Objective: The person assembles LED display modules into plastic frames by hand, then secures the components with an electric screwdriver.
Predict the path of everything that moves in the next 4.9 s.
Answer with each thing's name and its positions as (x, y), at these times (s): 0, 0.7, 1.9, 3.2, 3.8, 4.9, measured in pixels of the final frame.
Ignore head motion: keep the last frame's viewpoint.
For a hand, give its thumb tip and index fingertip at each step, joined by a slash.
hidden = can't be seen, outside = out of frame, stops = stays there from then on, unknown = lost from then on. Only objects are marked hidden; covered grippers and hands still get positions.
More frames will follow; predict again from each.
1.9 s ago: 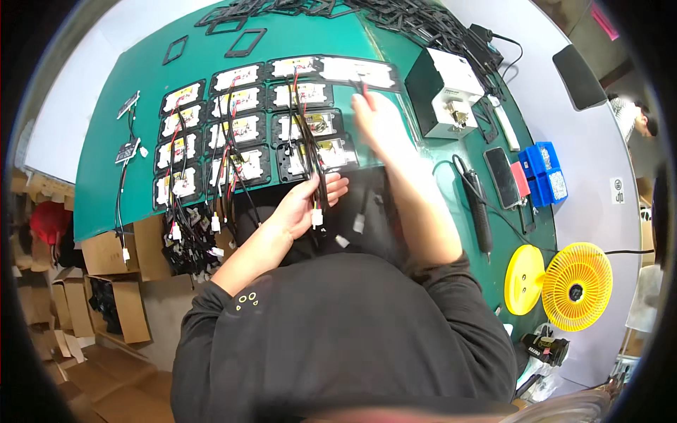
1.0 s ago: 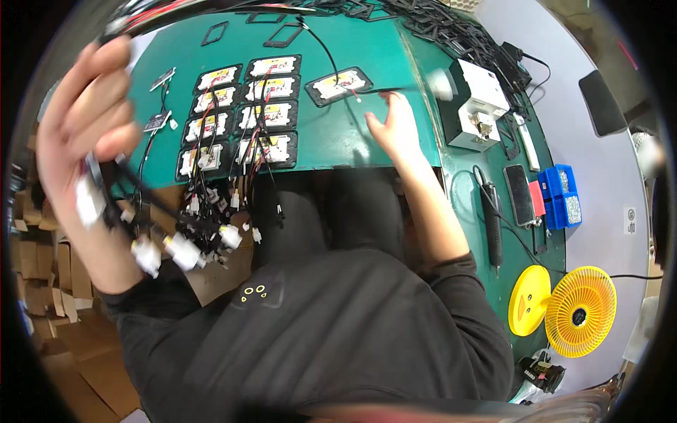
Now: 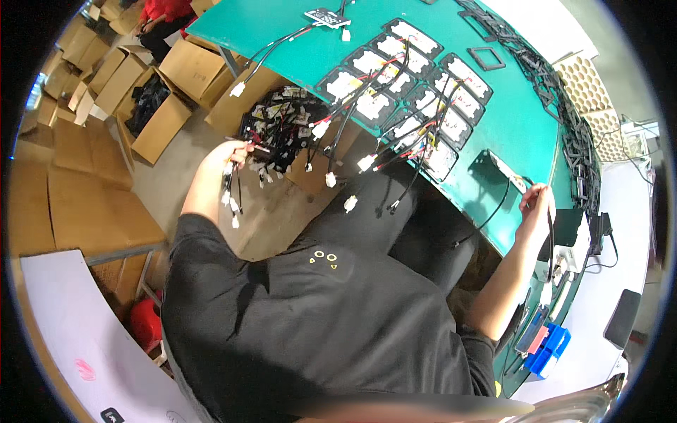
black-framed LED display module: (508, 171) (350, 128) hidden hidden hidden hidden
black electric screwdriver: (510, 332) (510, 332) (510, 332) (508, 331) (572, 312) (573, 241)
black-framed LED display module: (381, 73) (381, 73) (381, 73) (381, 73) (386, 73) (470, 151)
black-framed LED display module: (358, 96) (358, 96) (358, 96) (358, 96) (361, 96) (449, 179)
black-framed LED display module: (440, 116) (440, 116) (440, 116) (440, 116) (449, 119) (521, 194)
black-framed LED display module: (423, 146) (423, 146) (423, 146) (423, 146) (432, 147) (505, 220)
left hand: (246, 141)/(249, 147) (254, 179)/(278, 179) (262, 129)/(265, 127) (379, 104)/(398, 80) (389, 127)/(411, 104) (476, 210)/(487, 183)
right hand: (547, 186)/(534, 190) (395, 224)/(373, 190) (433, 252)/(426, 230) (502, 335)/(519, 334) (583, 300)/(592, 303) (563, 222)/(578, 217)

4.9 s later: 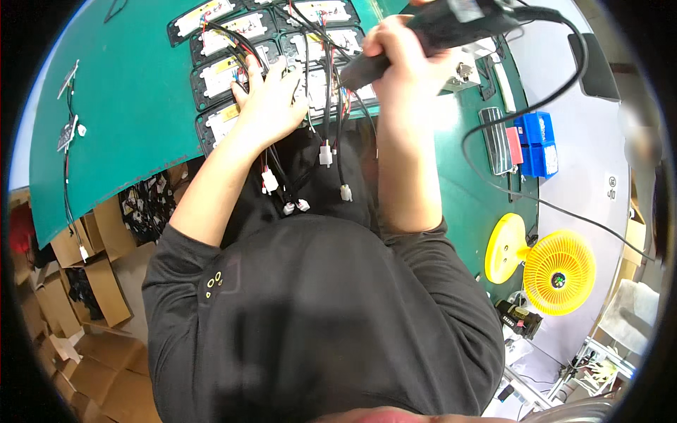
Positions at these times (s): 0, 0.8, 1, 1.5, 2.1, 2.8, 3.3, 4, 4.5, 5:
black electric screwdriver: (434, 32) (356, 43) (349, 45) (543, 56) (504, 40) (328, 9) (465, 24) (515, 74) (325, 51) (303, 52)
left hand: (306, 104)/(293, 68) (319, 115)/(301, 72) (321, 112)/(303, 67) (306, 132)/(299, 88) (311, 130)/(303, 81) (315, 132)/(305, 81) (305, 131)/(307, 77) (271, 121)/(270, 93) stops
right hand: (388, 24)/outside (316, 53)/(330, 27) (298, 67)/(309, 47) (533, 34)/(539, 39) (472, 19)/(491, 14) (309, 7)/(321, 3) (445, 2)/outside (498, 50)/(518, 48) (289, 60)/(310, 25) (283, 54)/(297, 29)

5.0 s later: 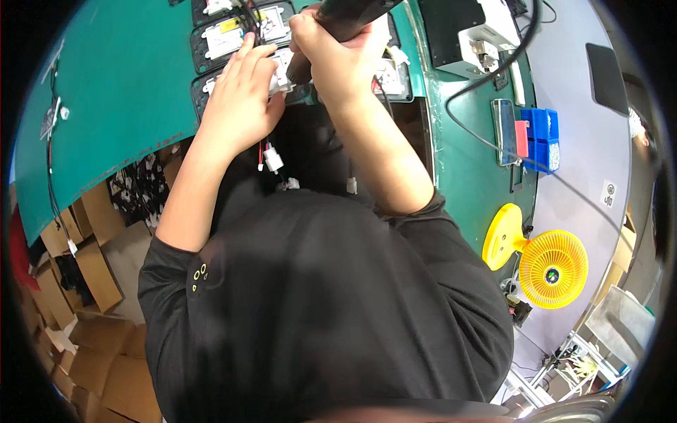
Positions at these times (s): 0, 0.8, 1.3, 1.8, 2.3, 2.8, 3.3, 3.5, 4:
black electric screwdriver: (336, 21) (548, 72) outside (334, 9) (308, 8) (568, 66) (544, 64) outside outside
left hand: (276, 90)/(273, 64) (268, 94)/(268, 69) (274, 95)/(272, 66) (274, 97)/(271, 65) (275, 92)/(271, 62) (245, 84)/(232, 49) (240, 84)/(232, 52) (240, 85)/(229, 53) (247, 85)/(231, 51)
right hand: (301, 21)/outside (538, 50)/(556, 56) outside (291, 2)/outside (266, 22)/outside (552, 38)/(565, 43) (530, 40)/(541, 41) outside outside

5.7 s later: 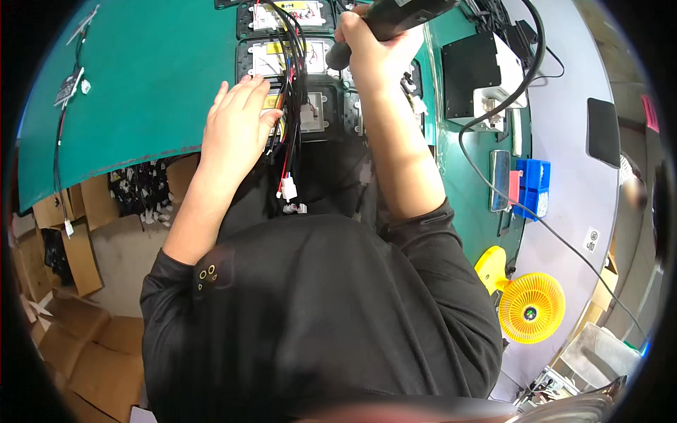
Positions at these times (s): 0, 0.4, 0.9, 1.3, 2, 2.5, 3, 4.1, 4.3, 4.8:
black electric screwdriver: (389, 19) (396, 25) (373, 26) (359, 19) (562, 131) (528, 101) (389, 6) (378, 3) (520, 63) (547, 127)
left hand: (271, 110)/(265, 83) (271, 111)/(266, 85) (268, 111)/(266, 84) (265, 106)/(267, 80) (258, 112)/(262, 81) (247, 104)/(248, 83) (251, 101)/(249, 87) (251, 100)/(250, 86) (242, 101)/(245, 87) (228, 56)/(233, 30)
right hand: (349, 17)/outside (356, 17)/outside (338, 17)/(354, 6) (326, 21)/(337, 16) (555, 110)/(569, 115) (515, 79)/(529, 72) outside outside (509, 34)/(524, 34) (543, 108)/(553, 114)

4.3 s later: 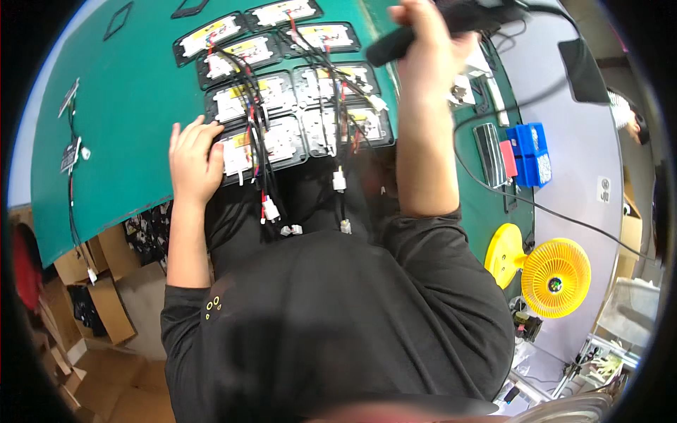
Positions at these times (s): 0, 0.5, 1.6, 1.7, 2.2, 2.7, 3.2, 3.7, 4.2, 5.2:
black electric screwdriver: (444, 23) (513, 81) outside outside outside (528, 75) (508, 65) outside outside (535, 78)
black-framed LED display module: (284, 13) (284, 13) (284, 13) (284, 13) (284, 13) (284, 13) (284, 13) (284, 13) (284, 13) (302, 8)
left hand: (215, 143)/(216, 130) (197, 107)/(196, 83) (217, 105)/(209, 83) (219, 105)/(209, 83) (225, 92)/(216, 80) (219, 104)/(208, 84) (220, 109)/(208, 87) (226, 109)/(211, 87) (225, 112)/(212, 86) (292, 40)/(297, 18)
right hand: (418, 0)/outside (501, 64)/(514, 66) (258, 3)/outside (259, 3)/outside outside (511, 58)/(525, 59) (489, 46)/(501, 39) outside outside (520, 57)/(535, 59)

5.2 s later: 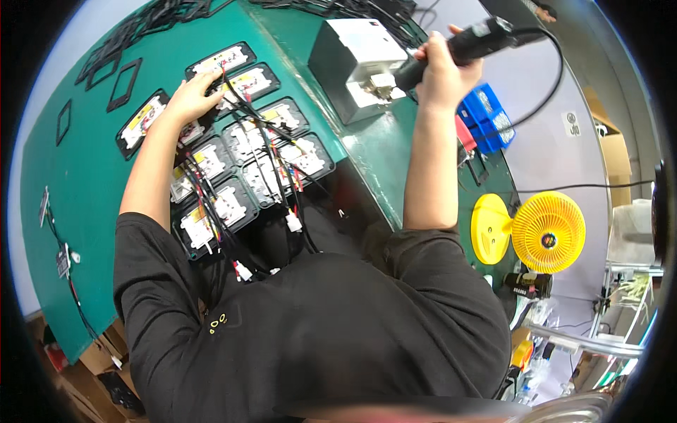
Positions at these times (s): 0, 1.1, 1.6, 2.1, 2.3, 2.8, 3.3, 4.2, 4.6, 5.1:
black electric screwdriver: (457, 50) (228, 53) (230, 63) (226, 83) (227, 74) (449, 54) (446, 68) (447, 68) (444, 79) (346, 115)
black-framed LED display module: (143, 122) (143, 122) (143, 122) (143, 122) (143, 122) (143, 122) (147, 117) (159, 111) (165, 109) (165, 109)
left hand: (222, 96)/(220, 73) (212, 124)/(217, 108) (199, 123)/(219, 105) (194, 121)/(217, 104) (198, 120)/(220, 104) (190, 123)/(211, 107) (158, 108)/(148, 91) unknown
right hand: (433, 35)/(452, 30) (209, 59)/(224, 48) (213, 60)/(224, 47) (209, 64)/(219, 51) (214, 59)/(224, 44) (428, 41)/(445, 34) (430, 54)/(442, 45) (429, 55)/(443, 49) (441, 61)/(445, 42) (366, 90)/(354, 41)

